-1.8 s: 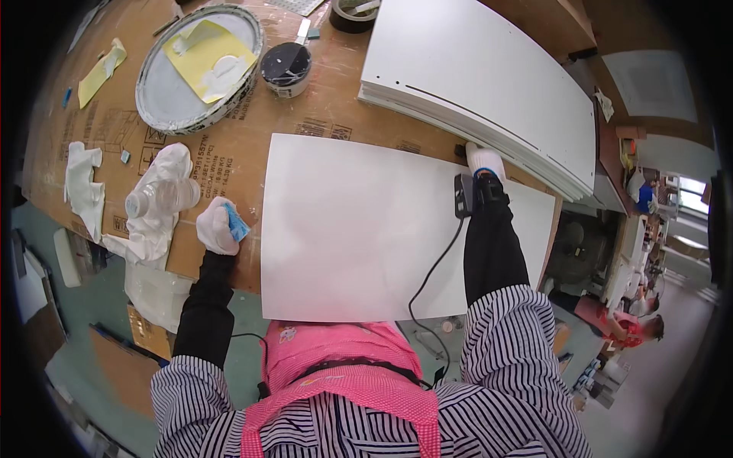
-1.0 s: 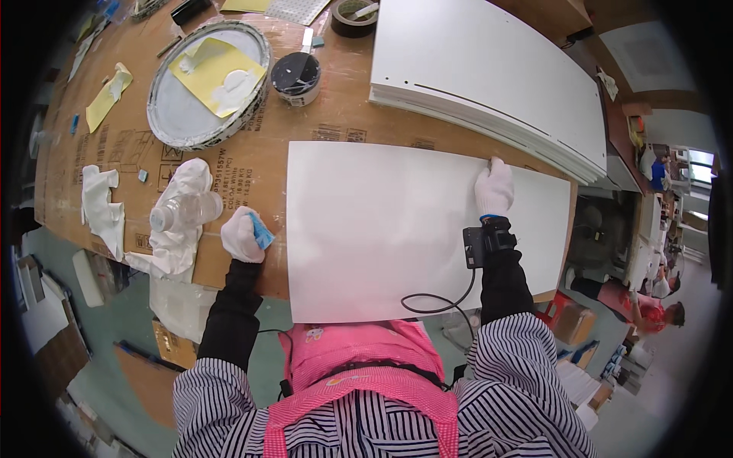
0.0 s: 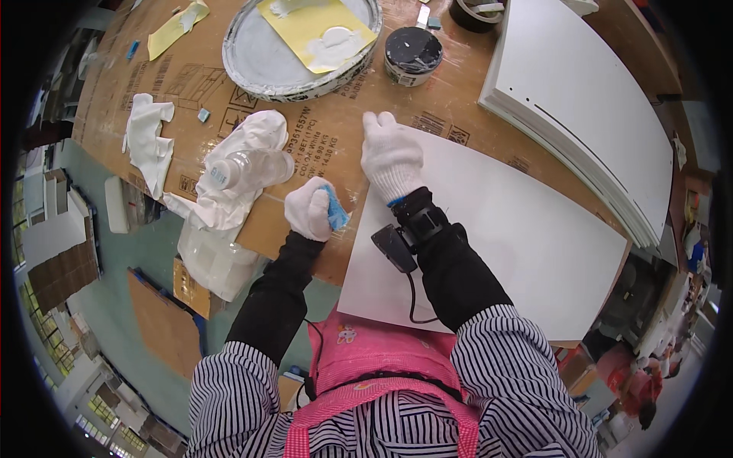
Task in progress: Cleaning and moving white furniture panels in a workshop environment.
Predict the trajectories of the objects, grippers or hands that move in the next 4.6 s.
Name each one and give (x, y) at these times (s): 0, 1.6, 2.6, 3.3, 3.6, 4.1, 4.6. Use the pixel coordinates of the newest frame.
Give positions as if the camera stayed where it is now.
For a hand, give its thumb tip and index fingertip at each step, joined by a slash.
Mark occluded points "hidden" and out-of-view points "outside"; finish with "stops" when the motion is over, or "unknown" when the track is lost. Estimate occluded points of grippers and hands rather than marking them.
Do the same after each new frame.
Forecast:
small folded blue pad: (334, 208) (345, 200) (444, 265) (468, 250) (456, 238) (458, 229) (460, 226)
small dark scraper blade: hidden hidden (560, 225) hidden hidden hidden (581, 331)
left hand: (321, 188)/(331, 196) (337, 183)/(334, 180) (434, 238)/(445, 254) (476, 236)/(465, 238) (464, 224)/(454, 228) (465, 217)/(455, 223) (467, 212)/(459, 219)
right hand: (374, 140)/(373, 125) (359, 335)/(354, 331) (580, 236)/(582, 224) (622, 252)/(624, 249) (545, 305)/(548, 293) (534, 346)/(537, 336) (575, 338)/(583, 332)

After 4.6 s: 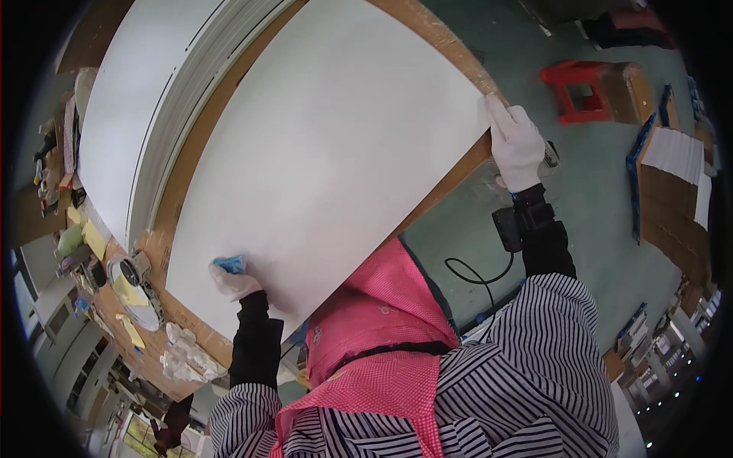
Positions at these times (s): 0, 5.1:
large white furniture panel: (315, 166) (333, 183)
small folded blue pad: (230, 264) (250, 361)
small dark scraper blade: (493, 101) (434, 105)
left hand: (213, 265)/(226, 263) (248, 353)/(258, 347)
right hand: (494, 120)/(491, 100) (428, 64)/(395, 64)

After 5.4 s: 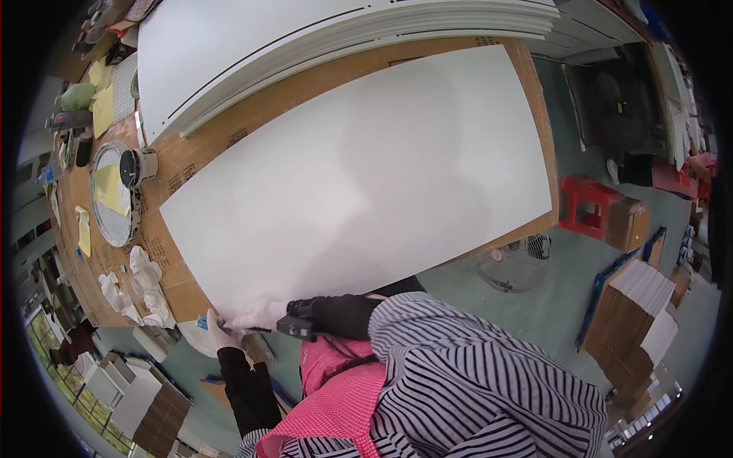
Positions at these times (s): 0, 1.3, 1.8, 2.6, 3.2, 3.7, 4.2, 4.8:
large white furniture panel: (366, 185) (351, 208) (351, 211) (367, 170) (356, 276) (339, 202) (306, 147) (303, 185)
small folded blue pad: (203, 324) (228, 331) (222, 336) (88, 306) (113, 367) (101, 372) (84, 319) (75, 315)
left hand: (208, 311)/(213, 312) (227, 313)/(237, 317) (213, 322)/(222, 322) (79, 290)/(84, 267) (100, 348)/(109, 338) (96, 369)/(96, 355) (72, 305)/(80, 294) (61, 295)/(75, 290)
right hand: (240, 333)/(237, 326) (526, 49)/(516, 46) (580, 35)/(569, 45) (659, 103)/(643, 86) (698, 220)/(683, 192) (121, 368)/(103, 340) (105, 354)/(82, 339) (680, 102)/(664, 80)

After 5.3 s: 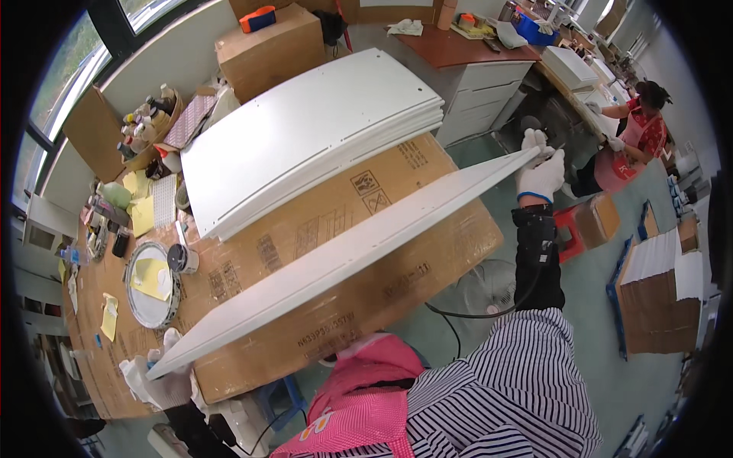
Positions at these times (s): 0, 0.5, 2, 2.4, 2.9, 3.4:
large white furniture panel: (349, 254) (359, 302) (370, 294) (352, 299) stops
small folded blue pad: (152, 365) (237, 400) (250, 350) (258, 351) (219, 381) (219, 375)
left hand: (138, 349)/(158, 348) (243, 394)/(245, 392) (256, 339)/(238, 336) (266, 339)/(244, 337) (221, 367)/(224, 363) (221, 366)/(216, 371)
right hand: (562, 150)/(548, 150) (531, 252)/(530, 248) (457, 169)/(458, 163) (363, 237)/(358, 219) (226, 296)/(224, 290) (221, 314)/(214, 306)

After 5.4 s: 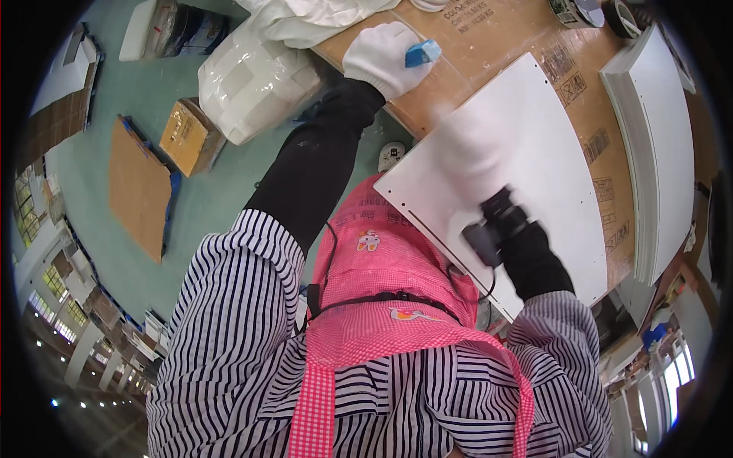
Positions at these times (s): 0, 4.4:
small folded blue pad: (423, 53) (383, 39)
left hand: (443, 51)/(426, 46) (412, 42)/(389, 39)
right hand: (459, 128)/(456, 110) (563, 260)/(568, 256)

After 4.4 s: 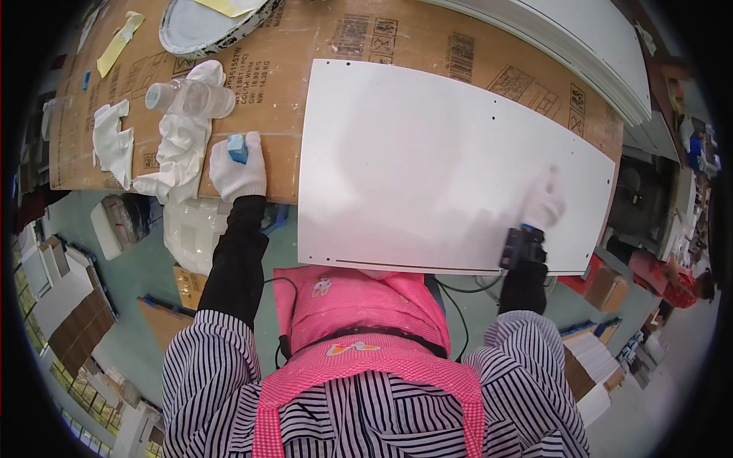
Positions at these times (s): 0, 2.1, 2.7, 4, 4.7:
small folded blue pad: (237, 148) (249, 131) (224, 138) (468, 117) (463, 122)
left hand: (255, 132)/(242, 143) (265, 120)/(248, 129) (252, 121)/(242, 133) (494, 124)/(466, 128) (485, 125)/(459, 129)
right hand: (549, 182)/(553, 174) (345, 262)/(332, 251) (348, 259)/(342, 251) (571, 232)/(573, 224) (595, 196)/(595, 187)

